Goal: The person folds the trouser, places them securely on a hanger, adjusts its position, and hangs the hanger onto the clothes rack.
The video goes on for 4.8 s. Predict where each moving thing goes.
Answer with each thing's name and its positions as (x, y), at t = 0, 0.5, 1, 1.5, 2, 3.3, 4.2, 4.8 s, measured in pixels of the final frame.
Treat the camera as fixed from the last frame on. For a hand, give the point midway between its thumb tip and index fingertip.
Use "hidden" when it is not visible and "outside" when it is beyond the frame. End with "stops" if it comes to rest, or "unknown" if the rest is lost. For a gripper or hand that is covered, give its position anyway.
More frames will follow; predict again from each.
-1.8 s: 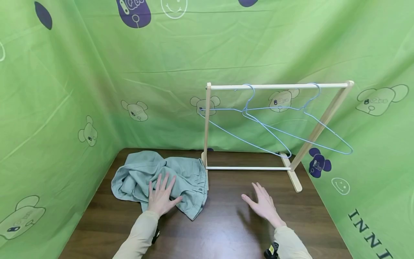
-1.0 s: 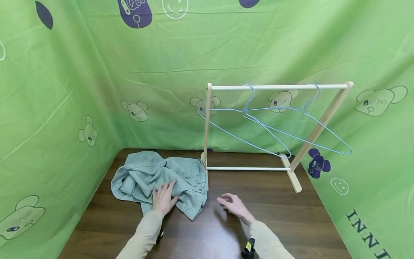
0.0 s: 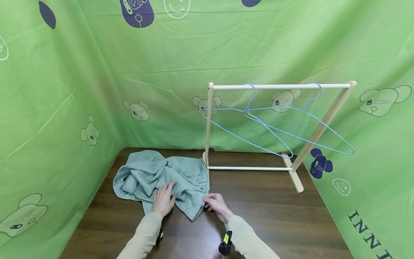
light green trousers: (164, 180) (166, 180) (172, 187) (187, 192) (198, 196) (200, 198) (216, 205) (215, 206)
left hand: (187, 189) (178, 190) (174, 193) (173, 192) (167, 189) (153, 185) (151, 182) (157, 195)
right hand: (214, 199) (216, 190) (227, 190) (255, 186) (279, 194) (269, 191) (315, 201) (289, 199)

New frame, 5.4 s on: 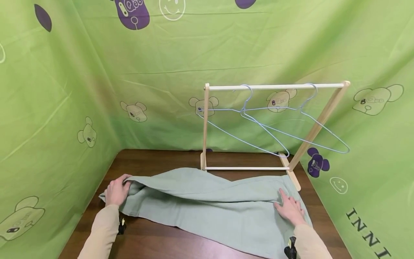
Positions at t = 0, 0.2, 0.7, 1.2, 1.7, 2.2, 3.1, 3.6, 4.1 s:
left hand: (142, 178) (141, 173) (138, 159) (139, 155) (136, 155) (135, 139) (141, 190) (144, 188) unknown
right hand: (288, 195) (287, 198) (285, 198) (288, 195) (295, 187) (294, 187) (306, 195) (299, 192) (301, 187)

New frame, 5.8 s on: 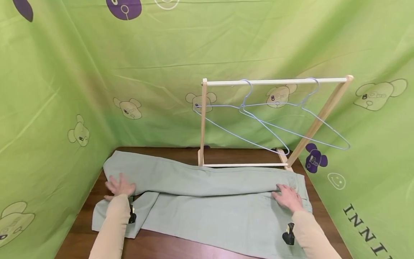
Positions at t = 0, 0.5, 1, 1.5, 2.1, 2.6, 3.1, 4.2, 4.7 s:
left hand: (138, 180) (127, 180) (120, 168) (127, 175) (158, 178) (192, 183) (200, 178) (200, 175) (209, 171)
right hand: (286, 188) (284, 191) (284, 192) (284, 192) (284, 192) (271, 188) (261, 184) (260, 186) (253, 176)

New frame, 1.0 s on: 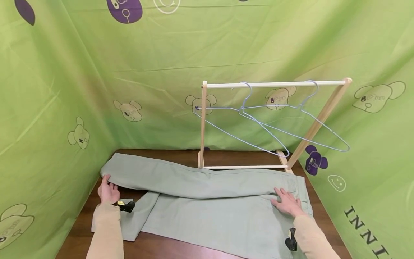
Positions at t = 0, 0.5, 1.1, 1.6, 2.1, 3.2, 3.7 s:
left hand: (120, 170) (127, 177) (158, 180) (192, 185) (200, 180) (200, 177) (209, 173)
right hand: (284, 194) (284, 193) (284, 194) (271, 190) (261, 186) (260, 188) (253, 178)

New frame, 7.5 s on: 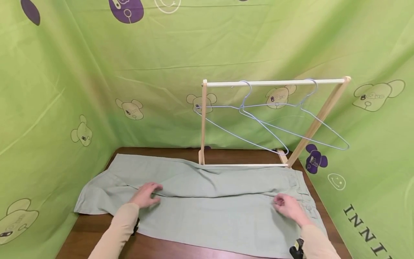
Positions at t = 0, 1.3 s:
left hand: (171, 191) (176, 172)
right hand: (286, 204) (274, 195)

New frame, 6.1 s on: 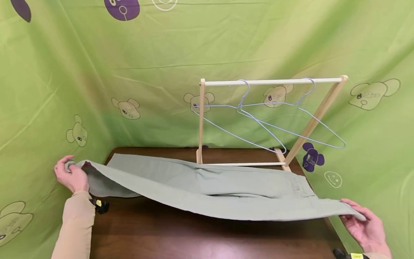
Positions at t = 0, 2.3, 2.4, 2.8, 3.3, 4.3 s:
light green trousers: (210, 197) (213, 186) (213, 186) (213, 184) (215, 190) (213, 190)
left hand: (84, 160) (92, 142) (93, 141) (105, 131) (148, 158) (128, 191)

